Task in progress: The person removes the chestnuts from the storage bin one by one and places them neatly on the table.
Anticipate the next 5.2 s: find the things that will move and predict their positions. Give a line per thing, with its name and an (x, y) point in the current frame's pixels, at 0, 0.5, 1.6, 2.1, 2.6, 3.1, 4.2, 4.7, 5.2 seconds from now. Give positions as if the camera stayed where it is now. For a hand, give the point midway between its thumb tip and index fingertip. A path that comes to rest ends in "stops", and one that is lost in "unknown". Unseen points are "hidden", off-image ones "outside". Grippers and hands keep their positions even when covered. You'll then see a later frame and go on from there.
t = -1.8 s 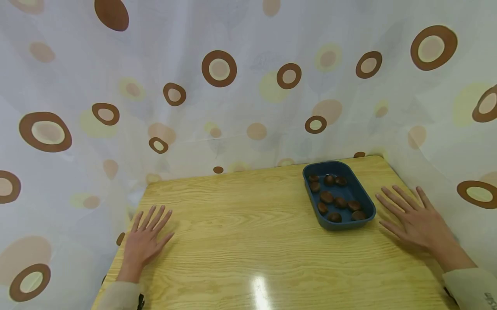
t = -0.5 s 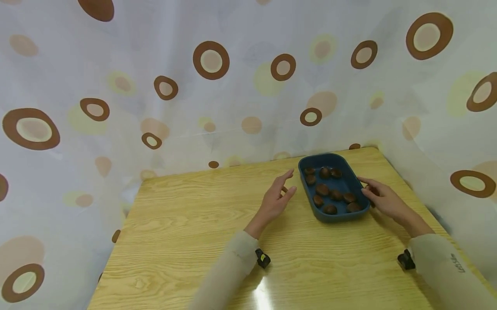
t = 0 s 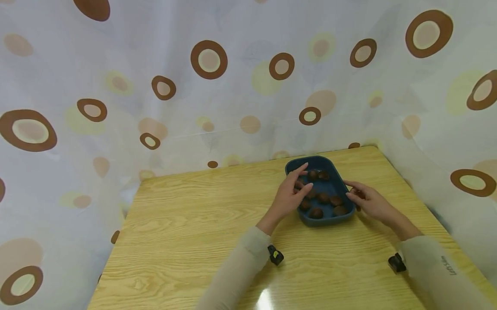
brown chestnut: (323, 197) (323, 197) hidden (318, 199) (318, 199) (319, 198) (321, 184) (297, 170) (270, 166)
left hand: (313, 173) (322, 177) (326, 194) (326, 198) (327, 199) (327, 196) (326, 182) (303, 168) (277, 164)

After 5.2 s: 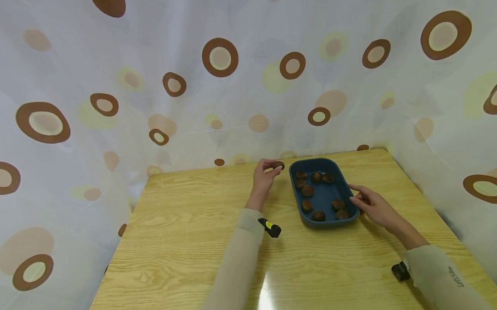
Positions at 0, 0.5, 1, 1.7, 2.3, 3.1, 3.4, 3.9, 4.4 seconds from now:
brown chestnut: (279, 165) (270, 174) (268, 180) stops
brown chestnut: (317, 177) (317, 177) (317, 177) (317, 177) (317, 177) (317, 177) (317, 177) (317, 177) (324, 186)
left hand: (284, 164) (276, 171) (274, 176) (272, 178) (269, 177) (311, 161) (321, 166) (324, 171) (329, 185)

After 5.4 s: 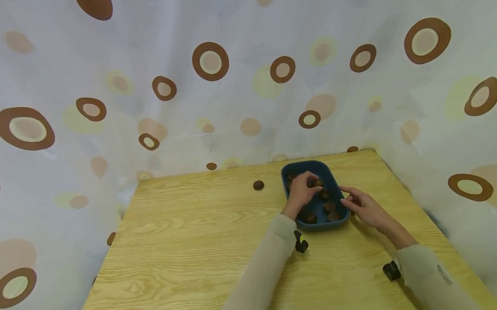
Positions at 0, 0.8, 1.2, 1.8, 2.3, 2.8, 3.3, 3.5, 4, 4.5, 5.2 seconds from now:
brown chestnut: (318, 183) (302, 168) (276, 168) (249, 177) (246, 184) stops
left hand: (323, 182) (306, 167) (283, 167) (256, 176) (252, 182) (255, 182) (255, 181) (254, 181) (255, 182) (260, 171) (317, 174)

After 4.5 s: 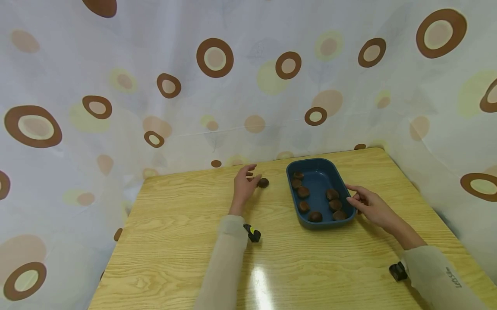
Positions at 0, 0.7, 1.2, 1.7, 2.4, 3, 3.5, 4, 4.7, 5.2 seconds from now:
brown chestnut: (332, 195) (332, 195) (332, 195) (331, 195) (331, 192) (333, 184) (319, 175) (282, 169) (246, 170) (239, 177)
left hand: (265, 169) (323, 173) (336, 185) (337, 193) (337, 190) (336, 182) (322, 173) (288, 167) (252, 169) (245, 174)

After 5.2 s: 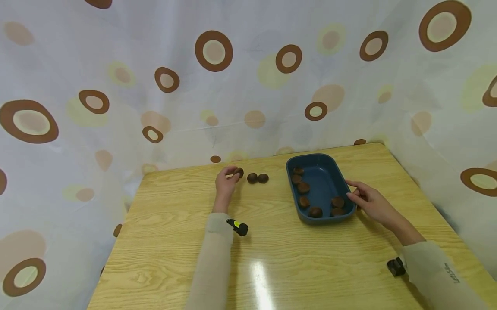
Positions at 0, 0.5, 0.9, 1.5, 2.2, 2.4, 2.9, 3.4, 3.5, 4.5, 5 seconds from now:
left hand: (245, 170) (245, 174) (247, 175) (248, 174) (245, 173) (244, 171) (257, 161) (296, 163) (309, 165) (346, 195) (345, 199)

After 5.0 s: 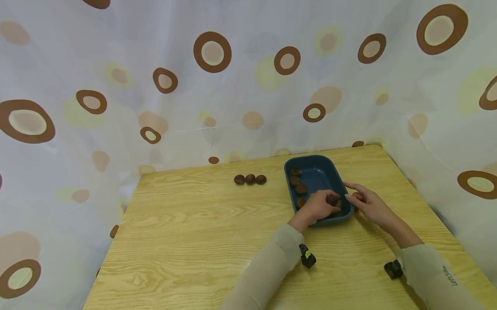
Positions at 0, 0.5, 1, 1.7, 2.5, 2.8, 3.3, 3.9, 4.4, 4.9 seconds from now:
brown chestnut: (335, 203) (337, 204) (336, 204) (336, 201) (336, 193) (336, 188) (321, 178) (285, 168) (256, 166) (235, 167)
left hand: (342, 201) (343, 203) (343, 200) (342, 199) (341, 191) (340, 186) (325, 177) (290, 167) (262, 164) (242, 166)

